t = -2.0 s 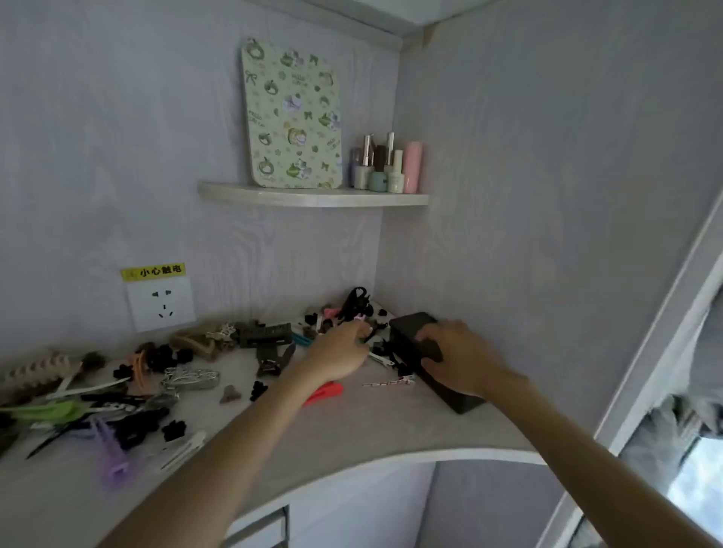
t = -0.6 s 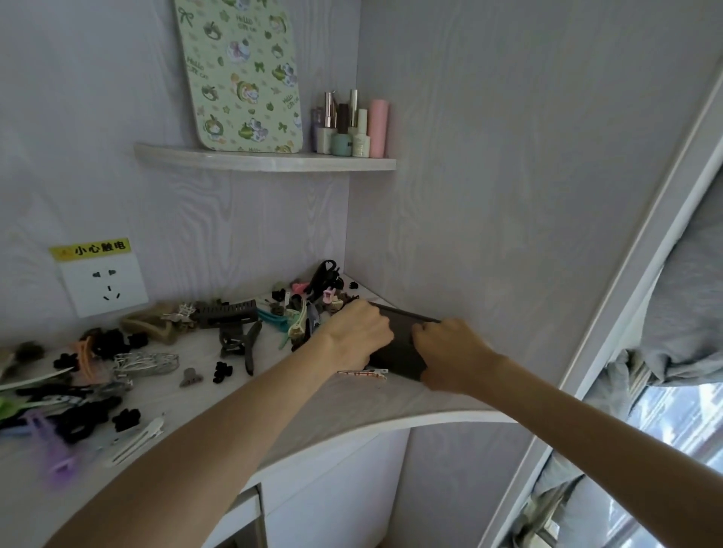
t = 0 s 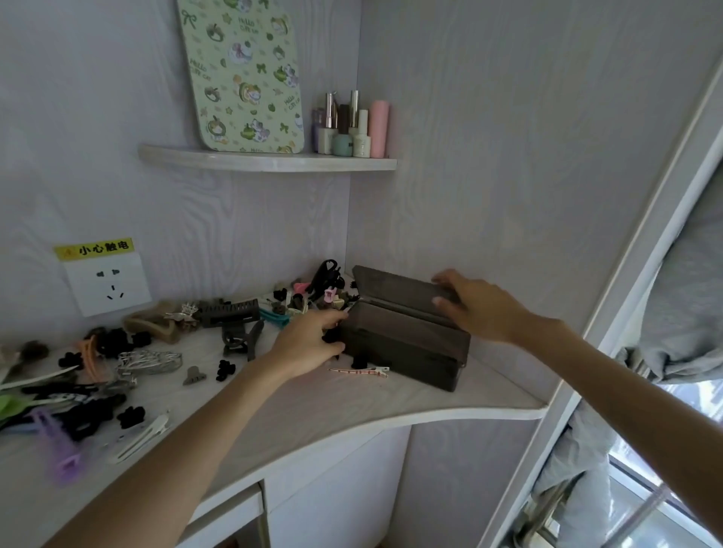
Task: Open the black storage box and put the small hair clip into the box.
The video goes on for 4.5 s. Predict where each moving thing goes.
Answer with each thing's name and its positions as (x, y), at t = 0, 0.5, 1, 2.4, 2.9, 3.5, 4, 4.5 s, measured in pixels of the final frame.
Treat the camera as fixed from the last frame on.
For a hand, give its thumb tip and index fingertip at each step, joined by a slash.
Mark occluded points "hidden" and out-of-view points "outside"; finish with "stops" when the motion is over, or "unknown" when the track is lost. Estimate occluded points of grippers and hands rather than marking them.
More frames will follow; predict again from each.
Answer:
black translucent storage box: (404, 337) (401, 329) (386, 340) (386, 333) stops
small black flower hair clip: (225, 369) (225, 369) (225, 369) (225, 369) (225, 369) (204, 371) (207, 337) (246, 344)
left hand: (344, 347)/(349, 307) (327, 339)/(345, 314) (321, 339)/(324, 317) (189, 381)/(181, 369) (177, 386)/(197, 348) (183, 388)/(188, 359) (196, 352)/(193, 330) (238, 358)/(238, 333)
right hand: (436, 299)/(432, 279) (439, 290)/(427, 264) (399, 281)/(388, 260) (335, 320)/(335, 322) (292, 343)/(288, 336) (271, 352)/(273, 351) (284, 328)/(277, 325) (288, 356)/(273, 352)

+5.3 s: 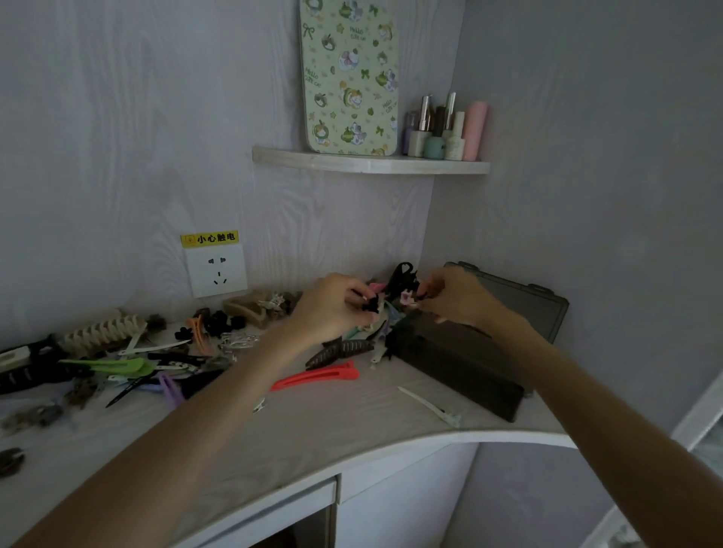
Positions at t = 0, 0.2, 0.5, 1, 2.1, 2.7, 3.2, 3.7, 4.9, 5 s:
small black flower hair clip: (371, 304) (432, 311) hidden hidden hidden hidden hidden hidden hidden hidden
tiny black hair clip: (419, 298) (453, 314) hidden hidden hidden hidden hidden hidden hidden hidden
bunch of black hair clips: hidden (201, 387) (201, 387) (201, 387) (167, 374) (294, 310) (403, 318) (364, 309) hidden hidden
small black claw clip: (236, 391) (236, 391) (236, 391) (236, 391) (216, 358) (372, 298) (433, 318) (410, 302) hidden hidden
left hand: (380, 320)/(376, 297) (439, 326)/(432, 305) (420, 325)/(423, 300) (187, 388)/(197, 379) (166, 380)/(172, 349) (303, 321)/(293, 299) (409, 321)/(399, 317) (375, 310)/(373, 292) outside/(4, 398) (12, 424)/(16, 393)
right hand: (419, 302)/(419, 300) (460, 322)/(450, 316) (462, 327)/(443, 315) (229, 384)/(225, 363) (193, 359)/(201, 350) (358, 300)/(361, 287) (418, 322)/(419, 306) (403, 309)/(398, 294) (70, 399)/(50, 376) (78, 402)/(50, 374)

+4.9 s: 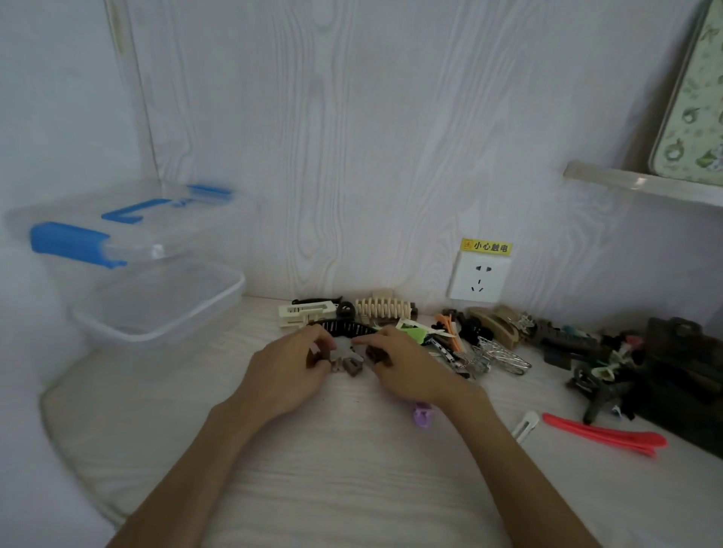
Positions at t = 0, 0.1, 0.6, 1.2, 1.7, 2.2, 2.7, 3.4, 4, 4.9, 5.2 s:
bunch of small brown hair clips: (345, 364) (342, 365) (325, 363) (319, 347) (613, 344) (694, 381) hidden hidden hidden hidden hidden
small dark brown hair clip: (376, 355) (376, 357) (384, 353) (427, 332) (665, 355) outside hidden hidden hidden hidden hidden
small grey-brown hair clip: hidden hidden hidden hidden hidden hidden hidden hidden (460, 312) (441, 319) (480, 312)
left hand: (329, 359)/(337, 342) (344, 366)/(345, 341) (344, 374)/(331, 359) (343, 353)/(343, 341) (657, 352)/(638, 343) (718, 386)/(704, 356) (503, 349)/(511, 335) (414, 315)/(420, 309) (421, 303)/(432, 294) (435, 330)/(426, 319) (419, 323)/(434, 335)
right hand: (368, 359)/(352, 333) (371, 363)/(351, 331) (368, 360)/(360, 330) (396, 321)/(396, 310) (664, 365)/(665, 354) outside (587, 374)/(571, 360) (452, 341)/(426, 318) (450, 340)/(443, 337) (436, 324)/(438, 316) (476, 317)/(480, 309)

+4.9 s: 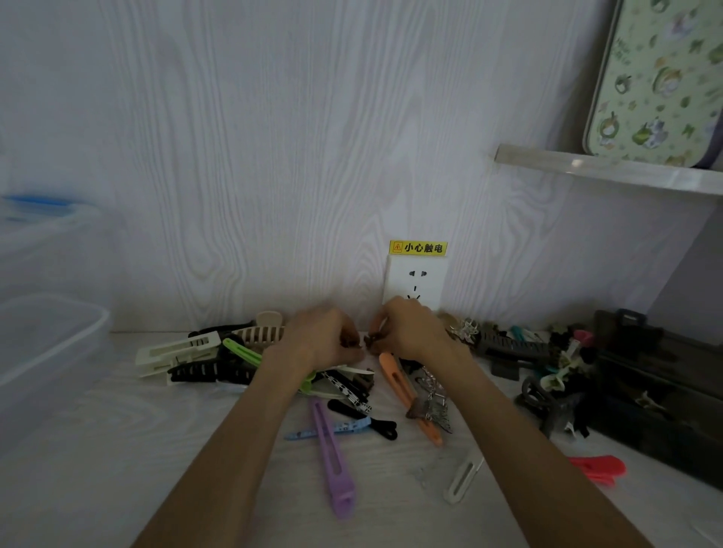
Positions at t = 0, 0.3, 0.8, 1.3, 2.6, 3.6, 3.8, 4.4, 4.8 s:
small grey-brown hair clip: (375, 336) (414, 328) (463, 323) (621, 346) hidden hidden hidden hidden hidden
dark rectangular claw clip: (514, 349) (514, 349) (514, 349) (514, 349) (514, 349) (514, 349) (514, 349) (514, 349) (498, 348)
small black hair clip: hidden hidden hidden hidden (383, 341) (530, 317) (657, 357) hidden hidden
small black hair clip: hidden hidden (418, 354) hidden (438, 350) (677, 347) (717, 374) hidden hidden
left hand: (366, 351)/(358, 338) (343, 349)/(362, 362) (393, 361)/(377, 352) (532, 315)/(512, 317) (388, 351)/(392, 334) (545, 326)/(552, 313) (685, 365)/(681, 346) (460, 338)/(465, 327) (411, 337)/(408, 334)
right hand: (370, 343)/(372, 333) (408, 335)/(412, 324) (459, 327)/(464, 318) (614, 353)/(623, 340) (452, 351)/(439, 339) (636, 351)/(672, 337) (687, 376)/(691, 357) (527, 345)/(522, 320) (481, 345)/(481, 325)

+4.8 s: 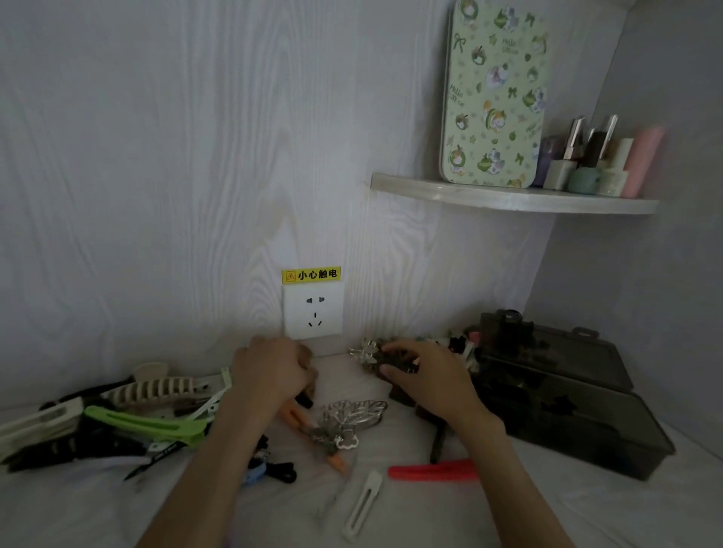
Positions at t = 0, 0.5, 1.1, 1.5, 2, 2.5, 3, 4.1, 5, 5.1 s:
dark rectangular claw clip: (395, 364) (326, 402) (337, 398) (337, 398) (337, 398) (337, 398) (337, 398) (284, 404) (252, 406) (252, 406)
mini black claw clip: hidden hidden (356, 367) (356, 367) (362, 362) (376, 337) (529, 356) hidden hidden hidden
small brown hair clip: hidden (390, 347) (390, 347) (387, 354) (387, 364) (417, 329) (606, 362) hidden hidden hidden
small cream flower hair clip: hidden hidden (369, 350) (369, 350) (369, 350) (369, 350) (369, 350) hidden (511, 344) (528, 358)
left hand: (313, 366)/(312, 363) (337, 337)/(363, 334) (339, 354)/(337, 348) (328, 380)/(342, 361) (360, 367)/(364, 344) (376, 340)/(373, 334) (544, 366)/(528, 353) (295, 370)/(301, 361) (390, 349)/(410, 346) (449, 358)/(464, 353)
right hand: (379, 363)/(379, 343) (347, 384)/(325, 378) (376, 367)/(377, 333) (378, 364)/(384, 338) (385, 364)/(371, 348) (400, 333)/(409, 330) (587, 353)/(563, 347) (357, 369)/(362, 339) (493, 344)/(492, 328) (511, 360)/(507, 339)

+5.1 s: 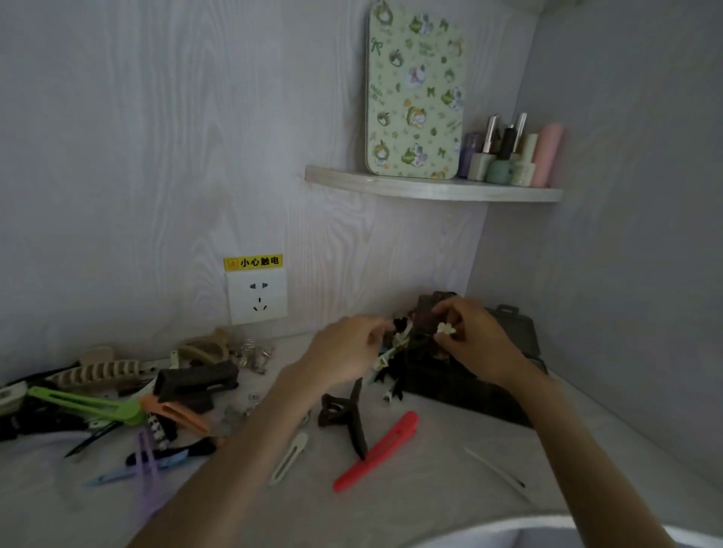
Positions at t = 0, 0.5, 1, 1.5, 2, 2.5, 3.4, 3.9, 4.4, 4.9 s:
black translucent storage box: (472, 367) (493, 375) (509, 376) stops
small cream flower hair clip: (445, 330) (480, 372) stops
small dark hair clips: hidden hidden hidden (405, 322) (398, 321) (432, 285) hidden hidden hidden hidden
left hand: (378, 332)/(394, 328) (431, 363)/(433, 352) (383, 331)/(396, 312) (372, 326)/(375, 324) (379, 337)/(374, 328) (387, 311)/(390, 298) (384, 342)/(396, 330) (365, 340)/(377, 336) (391, 354)/(397, 343) (419, 315)/(424, 311)
right hand: (435, 333)/(433, 314) (523, 352)/(525, 332) (411, 315)/(398, 304) (423, 329)/(413, 324) (395, 325)/(391, 322) (417, 295)/(424, 284) (416, 319)/(415, 313) (396, 316)/(403, 322) (387, 302)/(390, 298) (469, 339)/(467, 337)

